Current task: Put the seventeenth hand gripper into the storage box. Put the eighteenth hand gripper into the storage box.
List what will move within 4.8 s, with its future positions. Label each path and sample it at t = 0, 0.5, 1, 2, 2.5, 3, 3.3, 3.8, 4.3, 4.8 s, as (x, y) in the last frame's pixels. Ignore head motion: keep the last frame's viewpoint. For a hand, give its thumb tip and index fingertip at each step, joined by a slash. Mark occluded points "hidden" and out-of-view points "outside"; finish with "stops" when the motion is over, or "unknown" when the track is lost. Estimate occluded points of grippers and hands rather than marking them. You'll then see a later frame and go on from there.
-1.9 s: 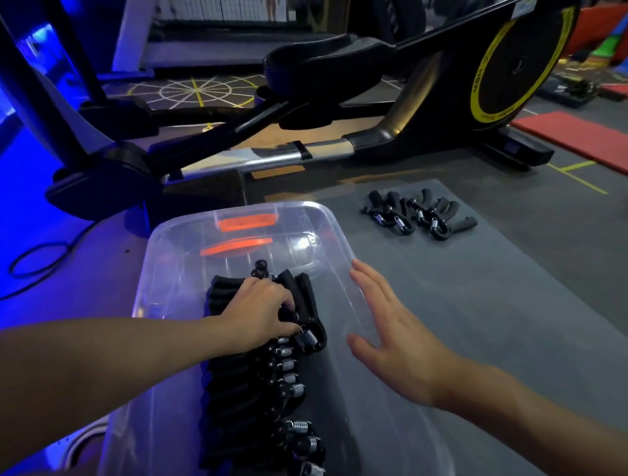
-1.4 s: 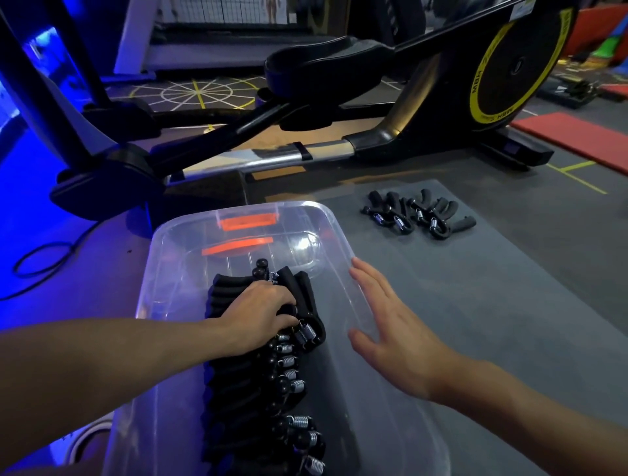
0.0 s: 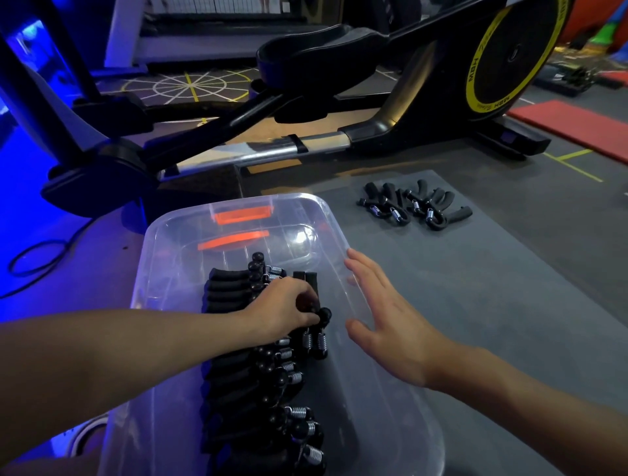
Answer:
black hand gripper: (394, 204) (394, 204) (394, 204) (394, 204) (389, 216) (385, 232) (382, 206) (313, 265) (312, 361) (341, 396)
left hand: (320, 317)/(317, 302) (328, 322)/(326, 306) (322, 311)/(320, 303) (349, 240)/(329, 196) (350, 239)/(330, 196) (350, 232)/(331, 204) (370, 214)/(358, 186) (321, 246)/(315, 229) (323, 354)/(320, 332) (356, 398)/(355, 381)
right hand: (346, 318)/(342, 256) (344, 317)/(341, 255) (348, 316)/(345, 255) (383, 222)/(395, 219) (377, 238)/(391, 228) (389, 251)/(391, 240) (384, 232)/(388, 214) (323, 289)/(325, 265) (363, 309)/(360, 287) (363, 313)/(361, 280)

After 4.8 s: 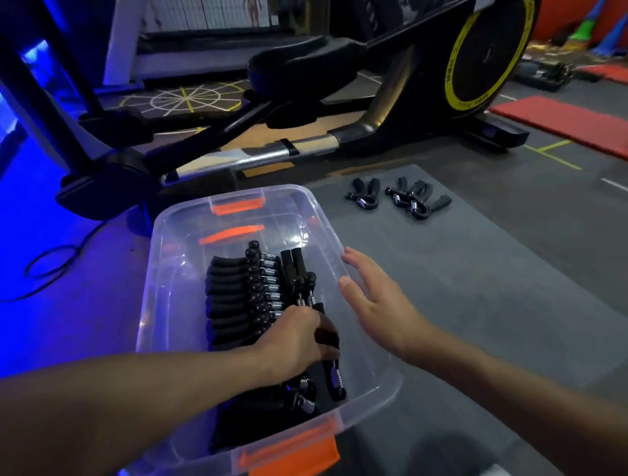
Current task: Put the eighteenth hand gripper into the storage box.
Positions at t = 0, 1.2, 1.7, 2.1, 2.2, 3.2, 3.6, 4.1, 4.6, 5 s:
black hand gripper: (426, 205) (426, 205) (426, 205) (426, 205) (426, 203) (391, 215) (379, 172) (330, 188) (304, 283) (333, 329)
left hand: (341, 351)/(340, 339) (337, 243)/(326, 223) (339, 239)/(320, 198) (342, 239)/(328, 198) (341, 240)/(326, 198) (327, 207)/(330, 199) (340, 172)/(322, 157) (314, 171)/(306, 166) (307, 263)/(305, 249) (342, 325)/(341, 318)
right hand: (341, 275)/(340, 251) (392, 237)/(393, 233) (404, 222)/(413, 220) (400, 215)/(407, 212) (399, 218)/(407, 212) (384, 208)/(410, 187) (378, 165)/(409, 127) (336, 199)/(365, 173) (342, 312)/(347, 259) (348, 310)/(348, 260)

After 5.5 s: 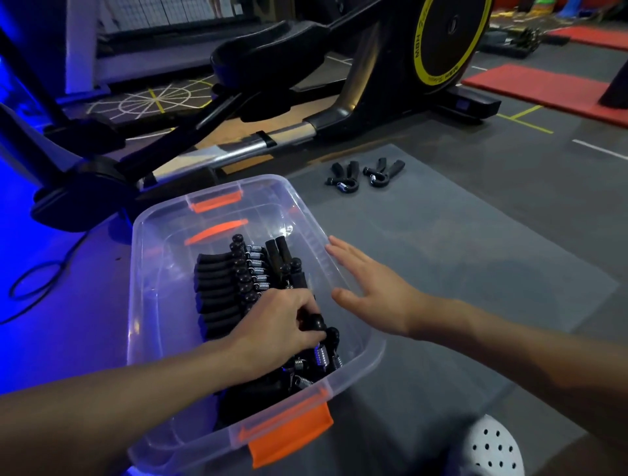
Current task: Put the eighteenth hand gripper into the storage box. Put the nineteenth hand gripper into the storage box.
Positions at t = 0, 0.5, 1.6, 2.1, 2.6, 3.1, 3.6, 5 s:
black hand gripper: (314, 332) (305, 340) (313, 346) stops
black hand gripper: (344, 178) (344, 178) (344, 178) (344, 178) (344, 178) (342, 185) (344, 187) (257, 207)
left hand: (328, 332)/(321, 320) (315, 342)/(309, 329) (325, 322)/(316, 315) (317, 219)/(302, 190) (318, 211)/(299, 170) (319, 211)/(293, 169) (306, 205)/(293, 175) (258, 182)/(258, 180)
right hand: (331, 289)/(325, 241) (331, 289)/(324, 241) (331, 290)/(324, 242) (362, 222)/(365, 196) (345, 202)/(353, 189) (335, 207)/(343, 191) (350, 187)/(352, 187) (257, 226)/(265, 229)

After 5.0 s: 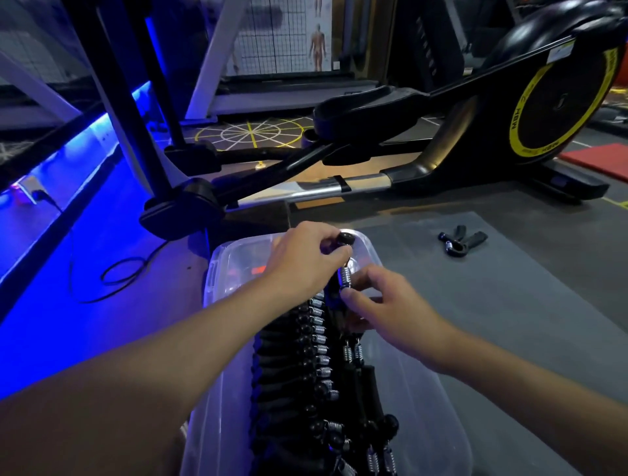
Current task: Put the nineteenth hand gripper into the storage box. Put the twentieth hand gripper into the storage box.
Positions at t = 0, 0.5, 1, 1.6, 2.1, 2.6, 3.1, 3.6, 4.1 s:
black hand gripper: (343, 269) (280, 318) (290, 330) stops
black hand gripper: (460, 241) (460, 241) (460, 241) (460, 241) (460, 241) (460, 241) (453, 253) (433, 275) (440, 236)
left hand: (352, 247)/(351, 244) (303, 310)/(290, 307) (318, 326)/(311, 313) (346, 290)/(340, 273) (406, 286)/(396, 245) (398, 274)/(389, 240) (398, 274)/(387, 245) (390, 270)/(387, 249) (371, 249)/(374, 225)
right hand: (342, 291)/(348, 294) (360, 326)/(365, 277) (360, 331)/(361, 280) (363, 325)/(363, 281) (441, 271)/(449, 262) (438, 262)/(449, 249) (428, 277)/(440, 257) (436, 287)/(442, 270) (451, 244)/(468, 229)

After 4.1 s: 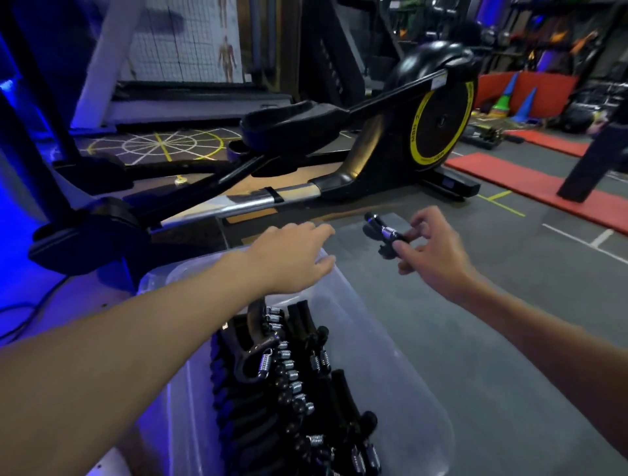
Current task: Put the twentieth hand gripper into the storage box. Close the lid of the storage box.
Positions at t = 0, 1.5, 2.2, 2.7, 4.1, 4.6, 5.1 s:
black hand gripper: (387, 237) (279, 463) (287, 456) (281, 454) (387, 360) stops
clear storage box with orange latches: (299, 378) (299, 378) (299, 378) (299, 378) (290, 384) (321, 373) (340, 356)
left hand: (334, 255)/(332, 232) (299, 438)/(275, 431) outside/(302, 409) outside/(299, 413) outside/(193, 424) outside/(275, 426) (409, 443)/(355, 415)
right hand: (399, 243)/(412, 228) (359, 413)/(352, 357) (368, 413)/(351, 364) (367, 409)/(351, 360) (424, 422)/(420, 375) (440, 380)/(455, 339) (473, 416)/(463, 374)

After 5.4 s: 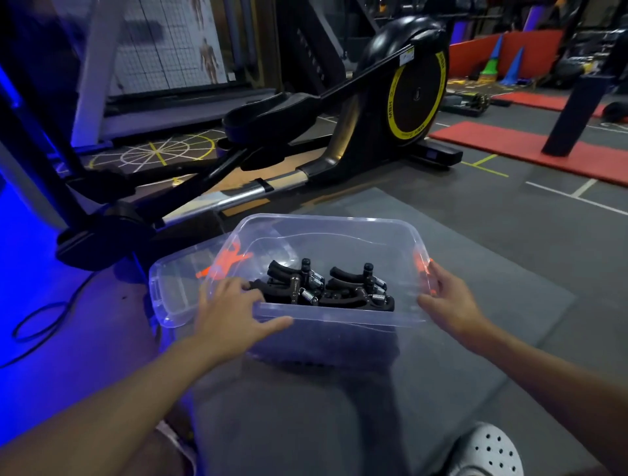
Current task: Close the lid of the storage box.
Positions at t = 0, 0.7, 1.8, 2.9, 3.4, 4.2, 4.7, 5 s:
clear lid with orange handle: (224, 265) (224, 265) (218, 264) (169, 254) (91, 214) (329, 231) (327, 249) (326, 249)
left hand: (291, 319)/(262, 313) (277, 314)/(257, 305) (186, 313)/(174, 306) (145, 286)/(131, 284) (37, 264)/(10, 256) (248, 283)/(239, 268) (240, 280)/(235, 279) (303, 272)/(296, 247)
right hand: (423, 297)/(413, 274) (400, 309)/(420, 250) (217, 314)/(240, 310) (221, 313)/(246, 311) (220, 281)/(231, 282) (421, 251)/(432, 265) (428, 265)/(441, 275) (416, 258)/(423, 258)

